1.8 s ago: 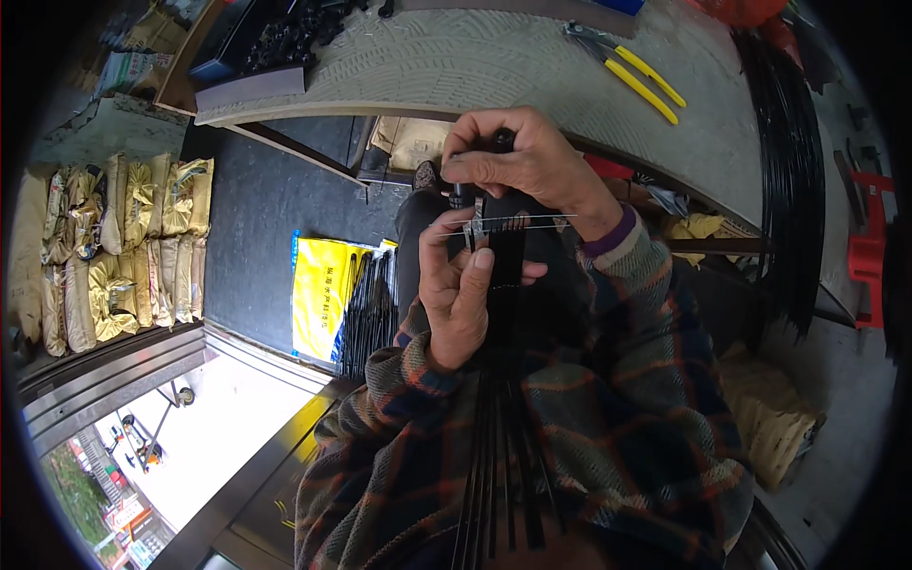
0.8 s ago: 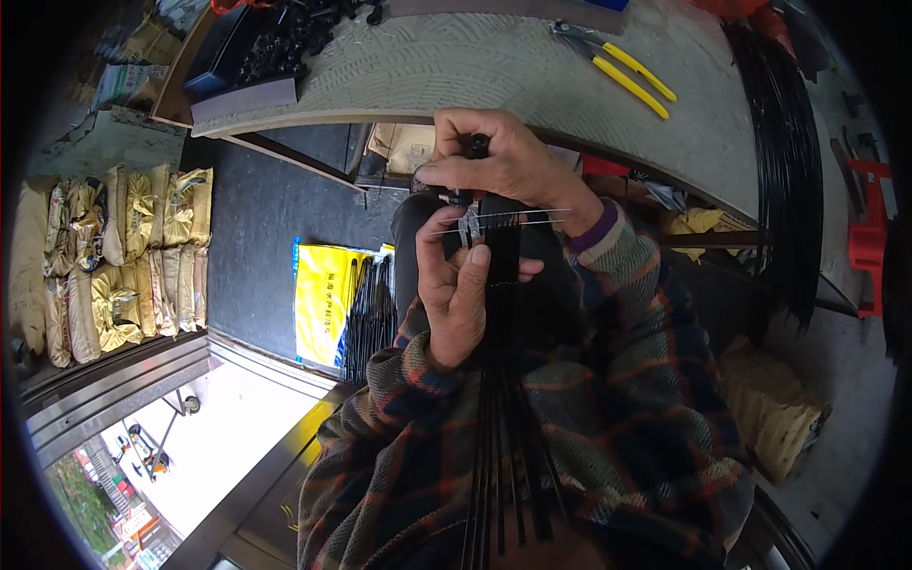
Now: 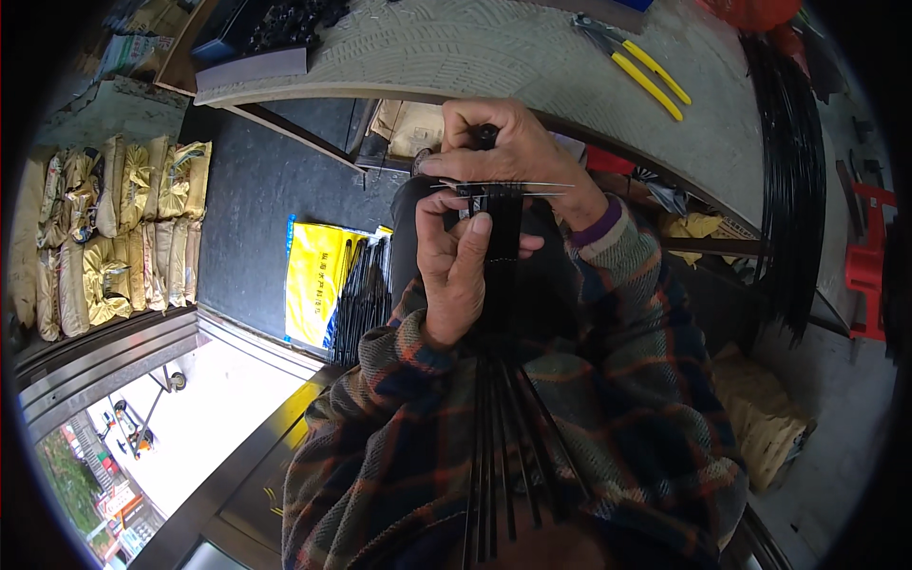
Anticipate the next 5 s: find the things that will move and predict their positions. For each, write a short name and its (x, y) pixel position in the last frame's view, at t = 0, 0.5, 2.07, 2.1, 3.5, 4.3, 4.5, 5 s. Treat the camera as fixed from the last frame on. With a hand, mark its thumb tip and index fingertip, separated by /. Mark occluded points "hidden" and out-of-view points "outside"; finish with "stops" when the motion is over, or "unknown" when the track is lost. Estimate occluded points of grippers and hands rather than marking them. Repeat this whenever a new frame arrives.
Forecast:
bundle of black umbrella ribs on a wire: (499, 302) (493, 301) (482, 314) (484, 313) (481, 297) (484, 303) stops
black plastic umbrella runner: (482, 145) (484, 135) (520, 233) (521, 235) (600, 142) (467, 135) (460, 138) (458, 150)
left hand: (480, 218)/(468, 194) (475, 213)/(461, 184) (433, 216)/(420, 196) (431, 215)/(418, 195) (457, 199)/(457, 165) (471, 203)/(465, 182) (470, 204)/(463, 181) (473, 205)/(467, 174)
right hand: (433, 171)/(476, 160) (436, 164)/(467, 162) (464, 234)/(458, 204) (462, 235)/(457, 204) (664, 99)/(603, 89) (460, 154)/(429, 103) (468, 163)/(419, 100) (475, 171)/(426, 131)

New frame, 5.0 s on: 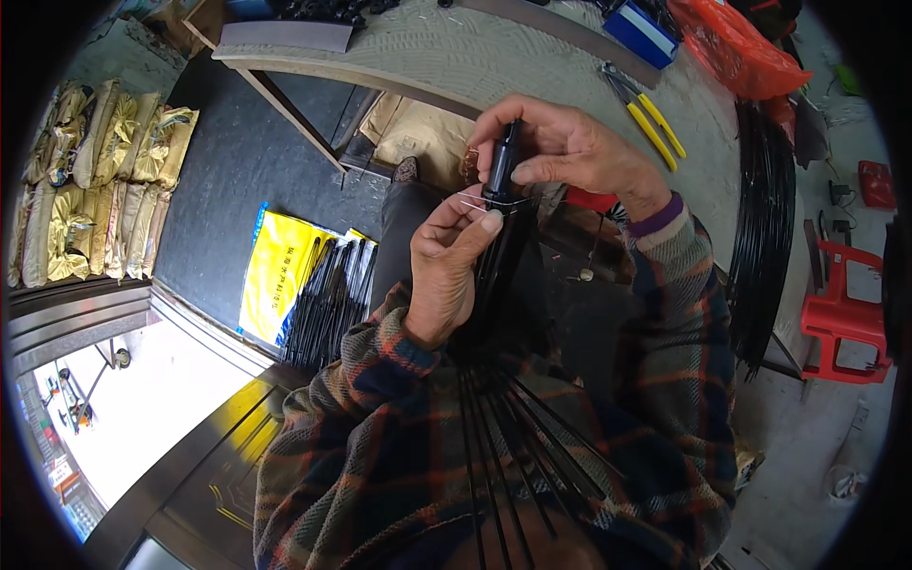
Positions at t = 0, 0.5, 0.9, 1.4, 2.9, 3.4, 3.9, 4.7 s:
bundle of black umbrella ribs on a wire: (484, 313) (481, 312) (478, 321) (479, 319) (374, 268) (383, 271) (384, 272) (388, 280)
black plastic umbrella runner: (503, 161) (482, 155) (442, 160) (408, 166) (319, 185) (316, 194) (311, 200) (310, 221)
left hand: (494, 215)/(490, 186) (480, 216)/(478, 190) (439, 217)/(446, 192) (414, 219)/(442, 187) (335, 226)/(322, 202) (338, 226)/(338, 202) (330, 234)/(332, 221) (314, 256)/(339, 226)
right hand: (516, 184)/(475, 136) (488, 190)/(470, 99) (465, 224)/(508, 167) (443, 242)/(438, 232) (370, 235)/(370, 214) (365, 238)/(368, 223) (367, 239)/(370, 228) (361, 263)/(363, 248)

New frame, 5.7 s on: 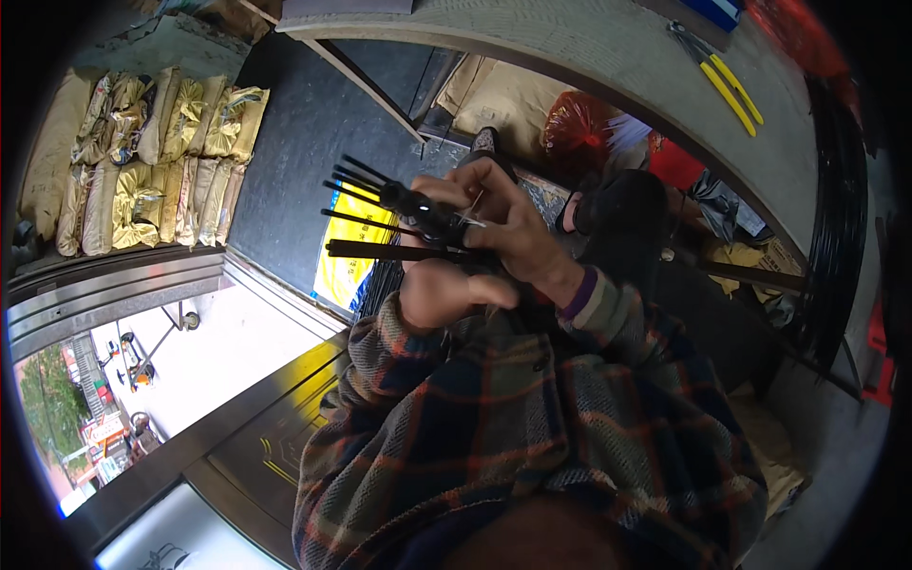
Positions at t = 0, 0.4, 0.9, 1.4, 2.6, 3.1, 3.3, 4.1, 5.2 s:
yellow-handled cutting pliers: (714, 68) (714, 68) (714, 68) (714, 68) (616, 176) (612, 178) (617, 194) (633, 275) (626, 279)
bundle of black umbrella ribs on a wire: (453, 248) (471, 231) (479, 192) (500, 128) (495, 240) (481, 204) (488, 194) (521, 248) (516, 249)
black plastic umbrella runner: (420, 211) (444, 190) (465, 173) hidden (508, 225) (495, 193) (504, 185) (541, 242) (533, 241)
left hand: (497, 285)/(460, 212) (538, 243)/(497, 189) (517, 174)/(508, 147) (528, 138)/(515, 111) (532, 238)/(533, 207) (519, 207)/(513, 184) (524, 203)/(519, 180) (556, 284)/(587, 199) (552, 293)/(583, 228)
right hand: (457, 239)/(458, 183) (482, 218)/(473, 169) (513, 181)/(492, 150) (714, 86)/(723, 73) (646, 145)/(611, 118) (623, 157)/(605, 133) (626, 163)/(627, 154) (675, 308)/(635, 275) (685, 283)/(631, 282)

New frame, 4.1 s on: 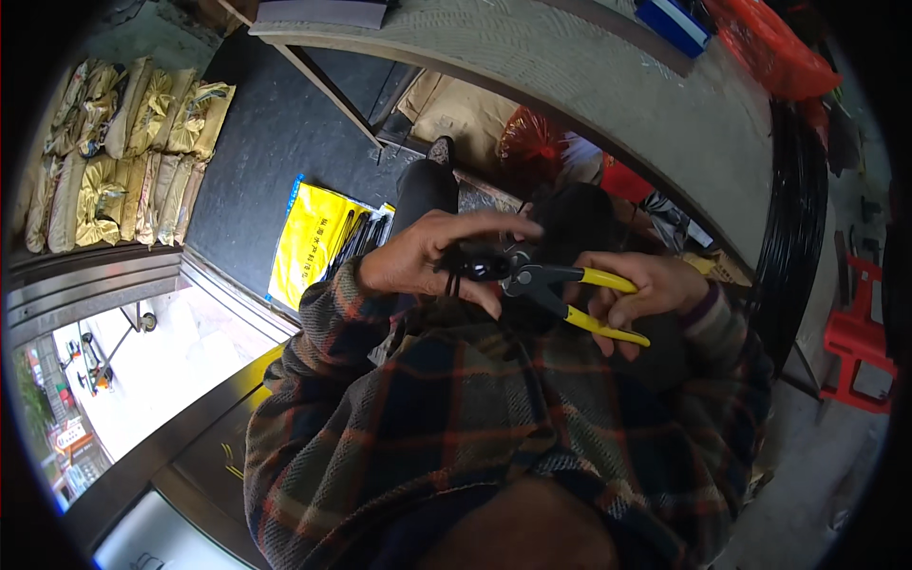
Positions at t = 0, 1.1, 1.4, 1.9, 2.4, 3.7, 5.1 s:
yellow-handled cutting pliers: (570, 292) (564, 296) (547, 248) (523, 236) (517, 158) (495, 202) (501, 223)
bundle of black umbrella ribs on a wire: (463, 271) (459, 271) (450, 246) (440, 231) (426, 244) (416, 235) (409, 230)
black plastic umbrella runner: (482, 265) (475, 263) (464, 240) (454, 217) (383, 221) (371, 212) (397, 198)
left hand: (495, 302)/(526, 226) (491, 311)/(521, 251) (503, 286)/(508, 220) (491, 264)/(474, 189) (442, 232)/(413, 149) (443, 223)/(406, 145) (427, 223)/(441, 191)
right hand: (610, 323)/(572, 292) (617, 302)/(569, 299) (591, 257)/(573, 229) (526, 255)/(527, 228) (496, 225)/(499, 168) (505, 202)/(503, 185) (525, 251)/(510, 219)

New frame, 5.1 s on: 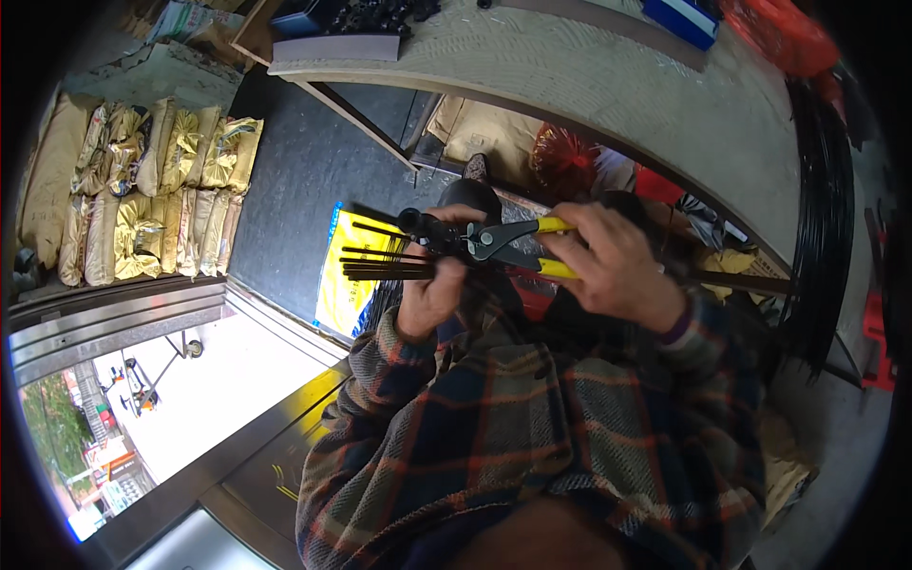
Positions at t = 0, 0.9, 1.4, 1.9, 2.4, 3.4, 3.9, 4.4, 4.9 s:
yellow-handled cutting pliers: (534, 245) (508, 227) (505, 228) (509, 225) (539, 144) outside (560, 190) (570, 232) (556, 228)
bundle of black umbrella ribs on a wire: (445, 261) (428, 245) (431, 255) (432, 246) (444, 223) (429, 211) (449, 283) (459, 296) (466, 282)
black plastic umbrella runner: (430, 231) (401, 178) (392, 191) (386, 191) (372, 168) (394, 181) (456, 232) (471, 250) (463, 236)
left hand: (461, 254)/(473, 220) (380, 205)/(445, 191) (367, 215)/(439, 204) (366, 220)/(441, 200) (368, 186)/(424, 166) (382, 191)/(433, 172) (414, 272)/(488, 235) (453, 283)/(489, 241) (448, 268)/(475, 224)
right hand: (559, 271)/(541, 241) (527, 256)/(521, 231) (536, 251)/(509, 195) (532, 251)/(506, 207) (533, 182)/(549, 157) outside/(558, 4) (495, 256)/(506, 241) (503, 283)/(504, 262) (496, 269)/(501, 251)

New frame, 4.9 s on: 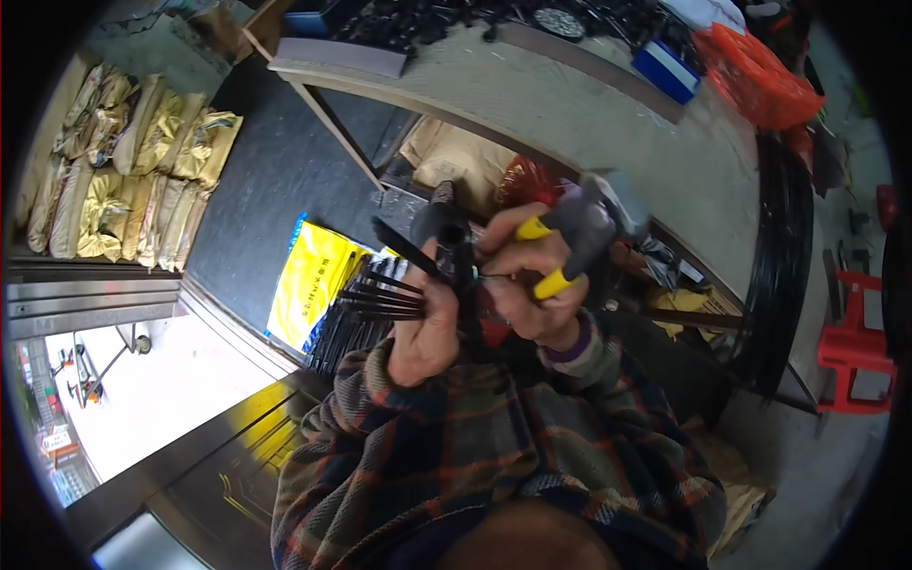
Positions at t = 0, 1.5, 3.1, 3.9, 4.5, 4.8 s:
yellow-handled cutting pliers: (559, 249) (523, 251) (623, 131) stops
bundle of black umbrella ribs on a wire: (453, 296) (428, 284) (436, 234) (522, 271) (510, 246) (463, 215)
black plastic umbrella runner: (455, 252) (420, 237) (339, 199) hidden hidden hidden
left hand: (441, 280)/(464, 243) (414, 273)/(453, 234) (309, 202)/(347, 170) (518, 264)/(513, 232) (511, 248)/(501, 226) (471, 222)/(463, 200)
right hand: (486, 286)/(491, 270) (565, 254)/(552, 232) (582, 267)/(558, 191) (534, 259)/(515, 210) (509, 241)/(529, 226) (449, 61)/(450, 52)

